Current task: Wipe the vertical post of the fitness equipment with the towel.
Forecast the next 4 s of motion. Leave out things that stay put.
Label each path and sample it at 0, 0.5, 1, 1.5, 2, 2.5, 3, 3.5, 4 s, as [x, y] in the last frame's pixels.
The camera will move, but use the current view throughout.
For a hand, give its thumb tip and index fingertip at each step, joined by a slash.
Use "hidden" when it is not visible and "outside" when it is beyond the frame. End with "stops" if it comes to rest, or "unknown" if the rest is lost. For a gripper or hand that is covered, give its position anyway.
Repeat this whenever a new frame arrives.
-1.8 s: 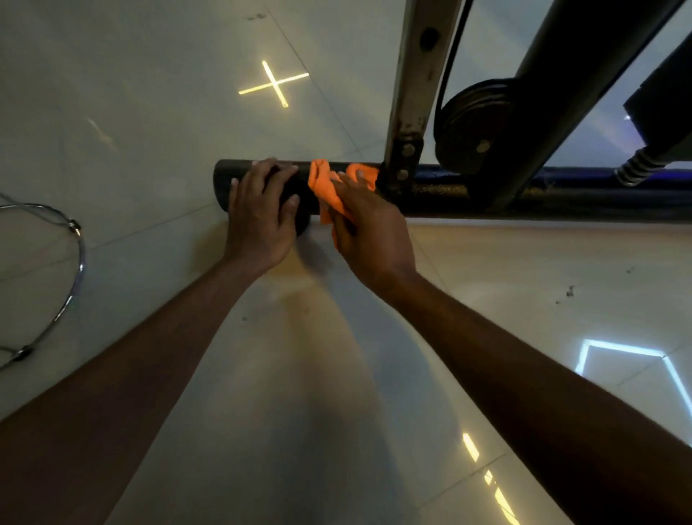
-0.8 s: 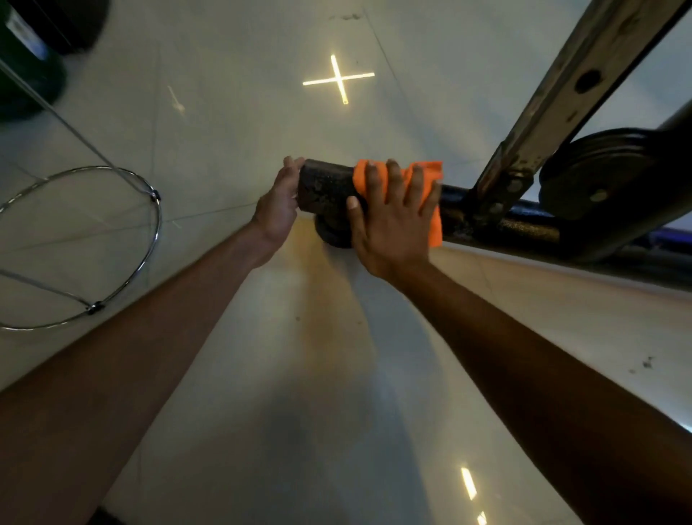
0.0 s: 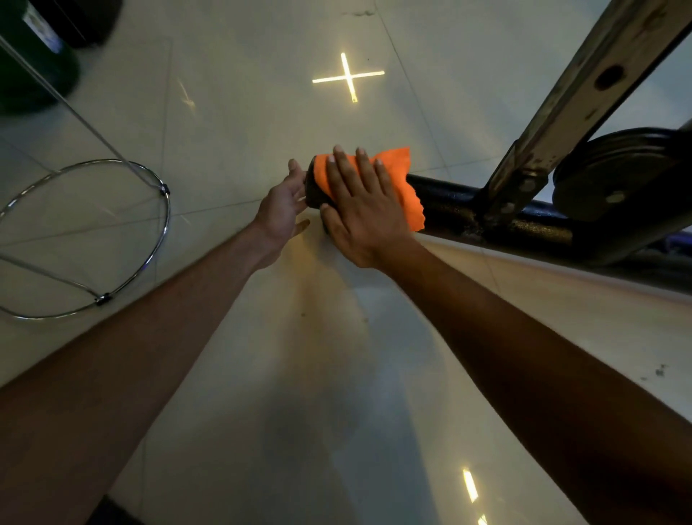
orange towel: [373, 184] [401, 194] [405, 190] [438, 203] [423, 199] [529, 238] [525, 236] [534, 237] [549, 285]
left hand: [296, 158]/[321, 170] [292, 156]/[327, 171] [252, 147]/[317, 180] [273, 153]/[331, 176] [314, 165]/[330, 170] [417, 204]/[412, 176] [436, 213]/[439, 179] [458, 220]/[454, 178] [499, 274]/[496, 236]
right hand: [325, 202]/[336, 154] [360, 209]/[370, 167] [369, 205]/[381, 163] [420, 232]/[423, 187] [412, 227]/[405, 183] [525, 252]/[554, 229] [486, 242]/[531, 221] [491, 244]/[536, 218] [556, 291]/[563, 266]

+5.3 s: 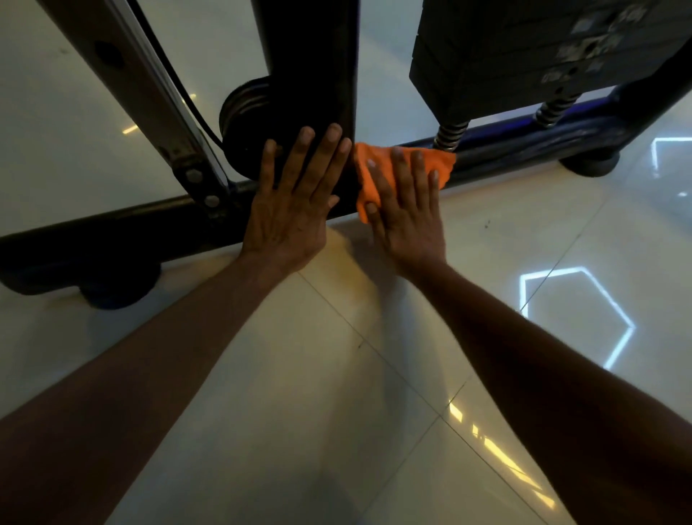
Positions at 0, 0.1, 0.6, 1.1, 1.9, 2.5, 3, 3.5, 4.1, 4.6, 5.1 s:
orange towel: [400, 173] [419, 168] [395, 173] [401, 165] [478, 201] [487, 158] [514, 142] [515, 138] [532, 175] [602, 153] [589, 132]
left hand: [331, 190]/[333, 137] [328, 189]/[332, 139] [321, 188]/[332, 136] [335, 193]/[337, 139] [395, 228]/[406, 183] [435, 161]/[430, 131] [441, 172]/[426, 134] [443, 176]/[425, 137] [450, 209]/[443, 168] [545, 160]/[530, 118] [539, 151]/[521, 111]
right hand: [372, 204]/[387, 161] [391, 189]/[413, 151] [354, 193]/[369, 152] [378, 190]/[386, 144] [482, 200]/[479, 187] [456, 179]/[481, 137] [498, 162]/[509, 121] [489, 156]/[500, 115] [542, 186]/[530, 147] [596, 161]/[609, 121] [558, 151]/[577, 113]

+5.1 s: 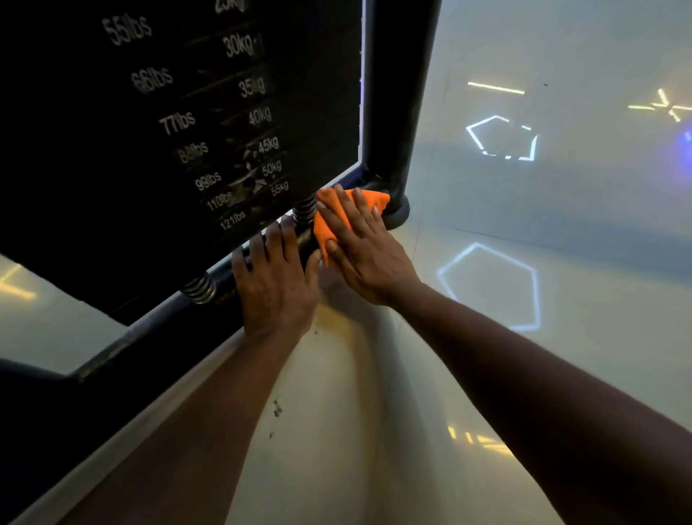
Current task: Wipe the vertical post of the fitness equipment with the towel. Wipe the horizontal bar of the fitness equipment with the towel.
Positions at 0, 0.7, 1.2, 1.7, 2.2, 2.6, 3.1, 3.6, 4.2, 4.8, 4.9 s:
orange towel: [346, 214] [354, 205] [361, 193] [353, 202] [352, 202] [370, 273] [606, 446] hidden hidden hidden hidden
left hand: [312, 250]/[276, 219] [307, 247]/[276, 219] [310, 247]/[276, 221] [309, 247]/[276, 222] [309, 250]/[276, 224] [310, 283]/[289, 237] outside/[290, 342] unknown
right hand: [329, 242]/[328, 200] [340, 228]/[335, 187] [354, 211]/[347, 172] [341, 231]/[332, 189] [356, 235]/[334, 182] [382, 291]/[359, 246] outside/[520, 277] unknown

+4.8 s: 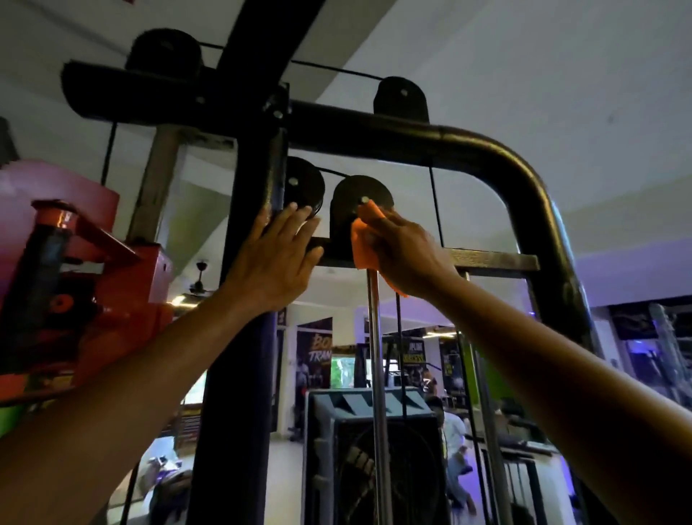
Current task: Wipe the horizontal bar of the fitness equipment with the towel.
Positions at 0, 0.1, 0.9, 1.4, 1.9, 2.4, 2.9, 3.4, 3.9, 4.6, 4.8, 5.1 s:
orange towel: [369, 244] [367, 234] [323, 240] [366, 218] [374, 201] [369, 198] [379, 226] [436, 261] [490, 258] [503, 261] [514, 261] [530, 263]
left hand: [319, 245]/[315, 212] [308, 234]/[304, 202] [267, 224]/[269, 191] [314, 231]/[315, 200] [330, 215]/[329, 182] [325, 219]/[329, 184] [326, 221]/[329, 189] [374, 248]/[378, 218] [394, 250]/[393, 218] [454, 260]/[447, 234] [461, 263]/[457, 236] [480, 267]/[483, 238]
right hand: [367, 244]/[365, 199] [353, 246]/[361, 204] [283, 242]/[291, 211] [361, 231]/[373, 184] [355, 202]/[371, 168] [348, 205]/[359, 170] [362, 240]/[361, 206] [414, 269]/[420, 234] [469, 251]/[470, 231] [489, 270]/[488, 239] [500, 262]/[498, 237] [530, 266]/[516, 245]

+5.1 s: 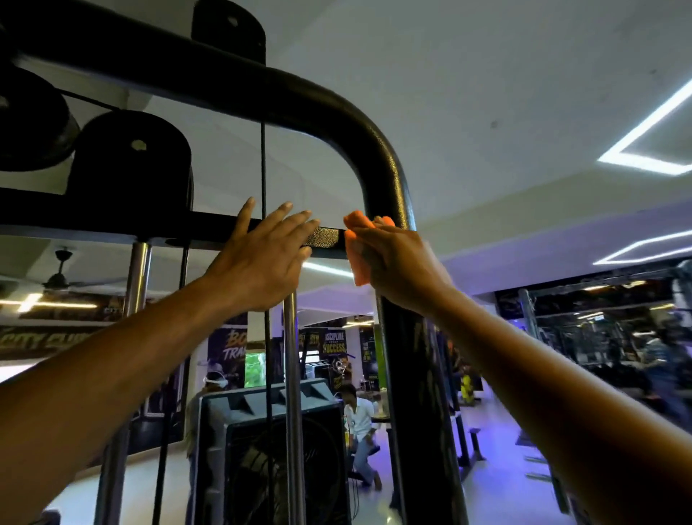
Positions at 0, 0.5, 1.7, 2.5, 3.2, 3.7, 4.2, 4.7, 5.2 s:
orange towel: [362, 241] [404, 236] [397, 205] [413, 271] [414, 304] [415, 323] [424, 362] [431, 401] [432, 436]
left hand: [307, 245]/[315, 211] [372, 205]/[371, 194] [374, 162]/[369, 180] [399, 182]/[399, 184] [387, 263]/[391, 274] [394, 281]/[404, 289] [399, 305]/[398, 306] [395, 340]/[400, 324] [401, 376]/[398, 355]
right hand: [359, 244]/[350, 219] [389, 240]/[403, 203] [389, 214]/[404, 178] [400, 281]/[415, 238] [405, 313]/[425, 269] [407, 332]/[426, 290] [411, 376]/[433, 332] [415, 418]/[436, 372] [422, 455]/[442, 405]

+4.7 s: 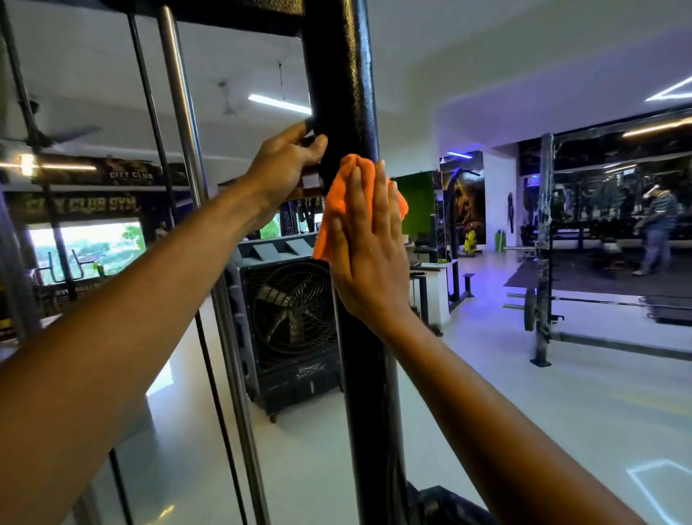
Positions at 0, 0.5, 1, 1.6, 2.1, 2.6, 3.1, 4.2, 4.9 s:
orange towel: [357, 202] [356, 236] [359, 262] [363, 315] [370, 362] [371, 366] [371, 375] [380, 452] [388, 520]
left hand: [322, 138]/[334, 122] [330, 180]/[333, 160] [331, 201]/[337, 185] [334, 220]/[341, 204] [339, 249]/[340, 231] [342, 268]/[344, 252] [345, 300]/[347, 288] [354, 380]/[348, 358] [357, 439]/[354, 413]
right hand: [338, 219]/[364, 171] [345, 253]/[370, 208] [346, 278]/[371, 233] [349, 333]/[369, 287] [355, 380]/[376, 336] [358, 386]/[381, 342] [357, 400]/[382, 355] [367, 481]/[396, 431] outside/[399, 498]

